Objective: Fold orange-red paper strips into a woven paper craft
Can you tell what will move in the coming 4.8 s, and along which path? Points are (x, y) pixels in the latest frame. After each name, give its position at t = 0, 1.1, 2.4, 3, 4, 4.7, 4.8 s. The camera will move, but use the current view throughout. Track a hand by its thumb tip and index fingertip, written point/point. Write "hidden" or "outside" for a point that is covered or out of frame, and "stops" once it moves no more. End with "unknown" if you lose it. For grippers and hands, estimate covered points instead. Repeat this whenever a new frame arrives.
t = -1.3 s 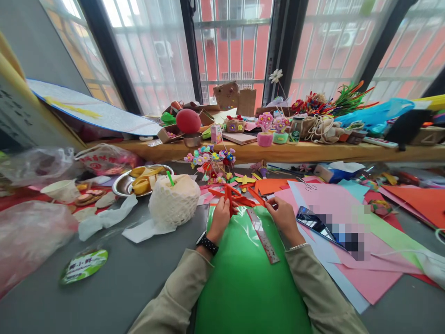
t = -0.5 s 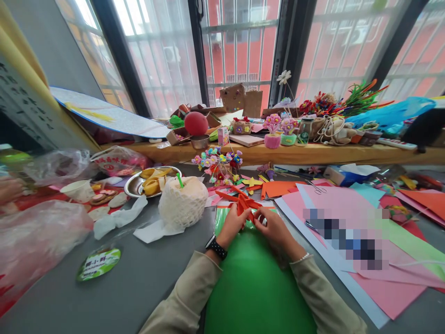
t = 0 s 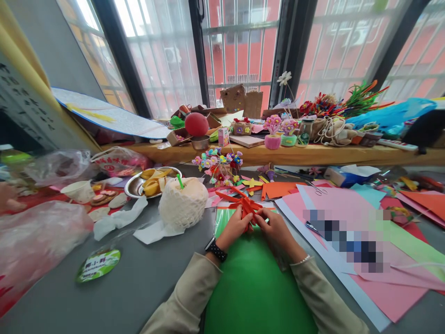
orange-red folded paper strip: (248, 209) (264, 205) (257, 212) (270, 210) (262, 224) (260, 227) (260, 227)
left hand: (254, 214)/(251, 212) (246, 214)/(251, 208) (255, 217)/(261, 221) (254, 197)/(251, 195) (250, 186)/(248, 183) (251, 185)/(252, 186) (251, 186)/(252, 187)
right hand: (256, 216)/(255, 220) (268, 210)/(263, 209) (263, 209)/(258, 209) (274, 204)/(271, 204) (261, 213)/(258, 215) stops

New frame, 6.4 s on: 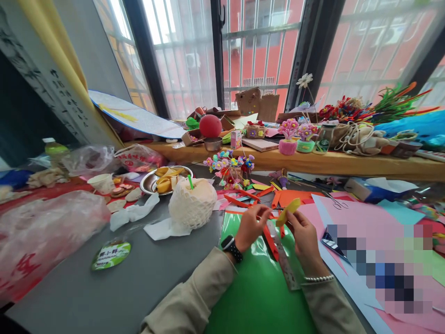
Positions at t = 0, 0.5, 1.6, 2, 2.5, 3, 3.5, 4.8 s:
orange-red folded paper strip: (236, 201) (236, 201) (260, 209) (278, 213) (274, 215) stops
yellow folded paper strip: (288, 212) (286, 212) (282, 214) (285, 212) (280, 209) (279, 211) hidden (277, 213)
left hand: (265, 210)/(267, 209) (227, 203)/(230, 201) (256, 212)/(255, 213) (277, 221)/(275, 223) (277, 220)/(276, 220) (272, 216)/(273, 214) (269, 215)/(271, 210) (273, 214)/(276, 210)
right hand: (287, 212)/(286, 209) (285, 213)/(285, 210) (282, 214)/(279, 211) (282, 215)/(279, 213) (279, 217)/(275, 214) (280, 216)/(275, 214) (276, 216)/(270, 214) (280, 215)/(276, 216)

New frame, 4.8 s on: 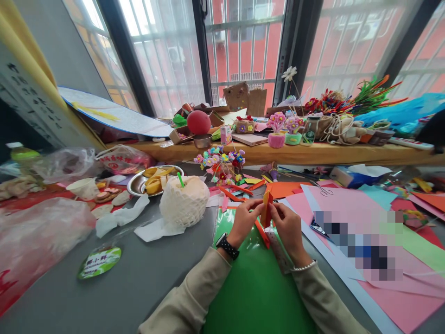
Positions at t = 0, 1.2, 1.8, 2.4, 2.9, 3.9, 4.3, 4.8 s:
pink folded paper strip: hidden (224, 203) (224, 203) (218, 194) (255, 190) (264, 209) stops
left hand: (263, 206)/(266, 202) (263, 208)/(266, 211) (266, 212)/(269, 213) (220, 202)/(222, 202) (249, 198)/(249, 200) (264, 212)/(266, 207) (267, 212)/(266, 208) (267, 214)/(266, 208)
right hand: (270, 207)/(266, 208) (268, 209)/(266, 216) (268, 211)/(270, 220) (268, 210)/(271, 221) (268, 211)/(271, 221) (269, 209)/(267, 217) stops

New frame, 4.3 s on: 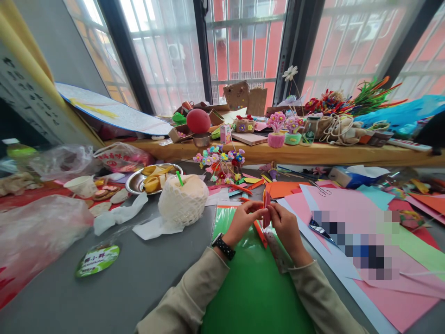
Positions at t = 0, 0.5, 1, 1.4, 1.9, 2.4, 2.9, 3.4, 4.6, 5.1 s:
pink folded paper strip: (266, 211) (264, 211) (272, 206) (271, 205) (268, 204) (265, 207) (260, 194) (257, 200) hidden hidden
light blue folded paper strip: hidden hidden hidden hidden (244, 184) (253, 207) (255, 219) (257, 217) (263, 217) (264, 215)
left hand: (266, 211)/(266, 207) (266, 213)/(265, 207) (248, 195)/(246, 193) (246, 194)/(245, 190) (243, 182)/(243, 179) (252, 190)/(248, 185) (259, 202)/(254, 194) (259, 202)/(259, 207) (262, 208)/(261, 208) (263, 210)/(264, 207)
right hand: (270, 208)/(265, 212) (267, 209)/(265, 213) (273, 206)/(270, 208) (273, 204)/(269, 208) (270, 203)/(266, 207) (267, 205)/(264, 211) (261, 213)/(260, 217) (263, 209)/(263, 217) (269, 207)/(267, 205) (270, 206)/(270, 206)

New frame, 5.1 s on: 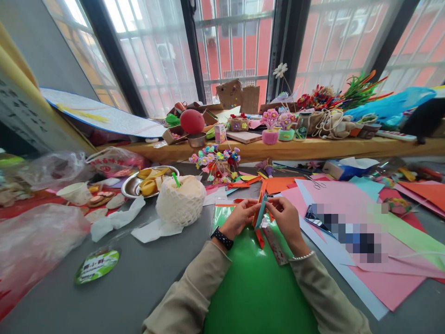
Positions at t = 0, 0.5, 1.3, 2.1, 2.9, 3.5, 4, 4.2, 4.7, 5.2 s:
orange-red folded paper strip: (261, 199) (261, 213) hidden hidden (264, 206) (260, 206) stops
light blue folded paper strip: (261, 211) (265, 211) (264, 206) (264, 210) (262, 203) (258, 202) (255, 202) (257, 203) (259, 204) hidden
left hand: (260, 206)/(261, 203) (265, 209)/(271, 207) (265, 208)/(264, 218) (267, 211)/(266, 223) (264, 207)/(265, 202) (255, 201)/(257, 201) (254, 202)/(254, 198) (256, 204)/(255, 201) (258, 203)/(257, 202) (260, 206)/(260, 205)
right hand: (267, 202)/(267, 202) (267, 202)/(267, 201) (264, 205)/(258, 199) (266, 203)/(264, 201) (277, 197)/(275, 197) (269, 204)/(267, 200) (266, 206)/(264, 200) (268, 204)/(267, 195) (268, 206)/(264, 203) (266, 207)/(263, 205)

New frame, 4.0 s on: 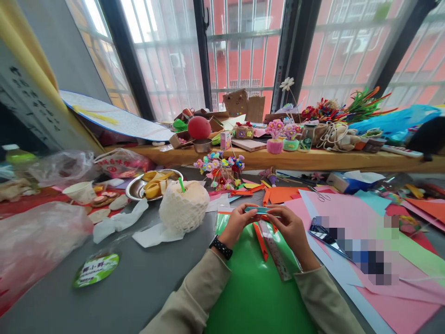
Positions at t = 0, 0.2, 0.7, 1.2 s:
left hand: (258, 210)/(258, 207) (260, 213)/(259, 209) (262, 213)/(260, 211) (264, 216)/(263, 214)

